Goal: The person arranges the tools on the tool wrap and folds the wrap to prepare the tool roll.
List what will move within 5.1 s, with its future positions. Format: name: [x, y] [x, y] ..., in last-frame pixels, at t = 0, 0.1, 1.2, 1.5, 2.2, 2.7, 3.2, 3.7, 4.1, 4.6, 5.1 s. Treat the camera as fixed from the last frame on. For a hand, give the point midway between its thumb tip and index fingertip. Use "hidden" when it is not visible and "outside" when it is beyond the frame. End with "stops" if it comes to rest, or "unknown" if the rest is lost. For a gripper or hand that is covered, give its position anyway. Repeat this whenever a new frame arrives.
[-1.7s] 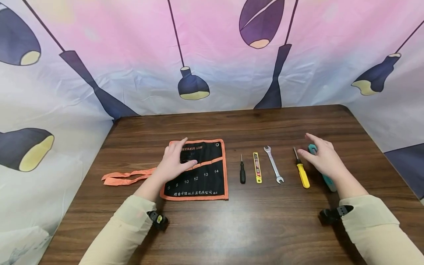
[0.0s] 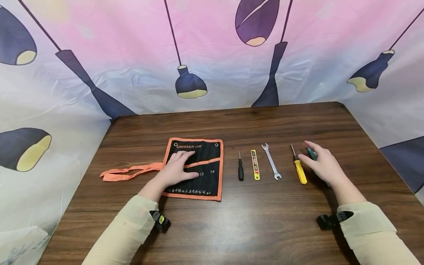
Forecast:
black and orange tool wrap: [193, 169] [193, 168] [189, 169] [190, 167] [188, 163] stops
teal utility knife: [313, 155] [313, 155] [313, 155] [313, 155] [313, 155] [313, 155] [313, 155] [313, 155] [318, 163] [314, 159] [313, 161]
left hand: [191, 163] [190, 163] [187, 165] [184, 163] [178, 160] [181, 157] [184, 164] [182, 163] [181, 163] [179, 165] [181, 169]

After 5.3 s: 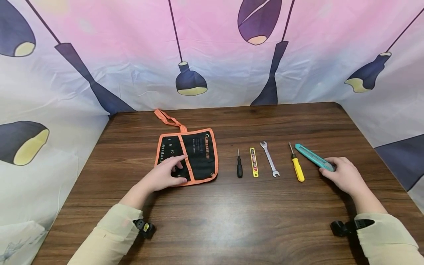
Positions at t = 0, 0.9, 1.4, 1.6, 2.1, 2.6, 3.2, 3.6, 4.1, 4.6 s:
teal utility knife: [315, 158] [301, 152] [281, 151] [275, 151] [259, 153] [249, 158] [241, 162] [230, 164] [221, 171] [212, 173]
left hand: [181, 168] [185, 176] stops
right hand: [319, 165] [304, 157] [285, 155] [278, 155] [262, 156] [252, 160] [243, 162] [232, 165] [225, 169] [213, 172]

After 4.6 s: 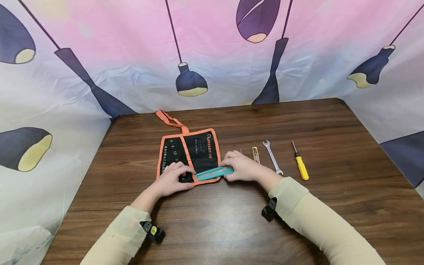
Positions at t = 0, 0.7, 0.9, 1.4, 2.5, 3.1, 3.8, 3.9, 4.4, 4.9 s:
teal utility knife: [215, 174] [213, 174] [214, 174] [213, 173] [203, 175] stops
right hand: [216, 172] [215, 173] [226, 172] [227, 172] [212, 175] [208, 175] [199, 175] stops

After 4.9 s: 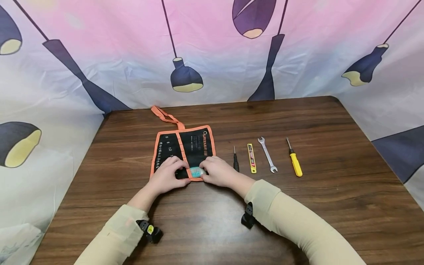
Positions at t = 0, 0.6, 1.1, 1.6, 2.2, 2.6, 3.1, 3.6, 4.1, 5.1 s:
left hand: [183, 176] [185, 175] [185, 174] [184, 174] [184, 174] [182, 169] stops
right hand: [195, 172] [193, 172] [192, 172] [191, 171] [192, 171] [192, 170] [202, 163] [214, 158] [230, 151] [263, 145]

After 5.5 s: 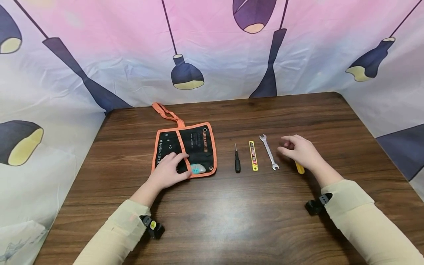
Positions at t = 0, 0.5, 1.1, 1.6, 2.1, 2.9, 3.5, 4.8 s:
yellow-handled screwdriver: [299, 167] [299, 167] [298, 158] [297, 157] [296, 157] [292, 153] [276, 149] [230, 148]
right hand: [276, 144] [283, 146] [290, 153] [292, 156] [291, 157] [293, 155] [276, 148] [229, 146]

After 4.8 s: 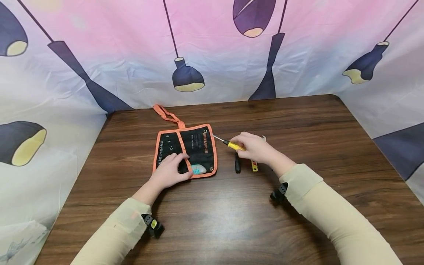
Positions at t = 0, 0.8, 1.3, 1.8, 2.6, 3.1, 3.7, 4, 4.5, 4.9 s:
yellow-handled screwdriver: [231, 145] [217, 155] [212, 156] [207, 157] [201, 159] [202, 158] [199, 158] stops
right hand: [229, 146] [215, 155] [209, 157] [204, 158] [198, 159] [210, 157] [208, 158] [205, 157] stops

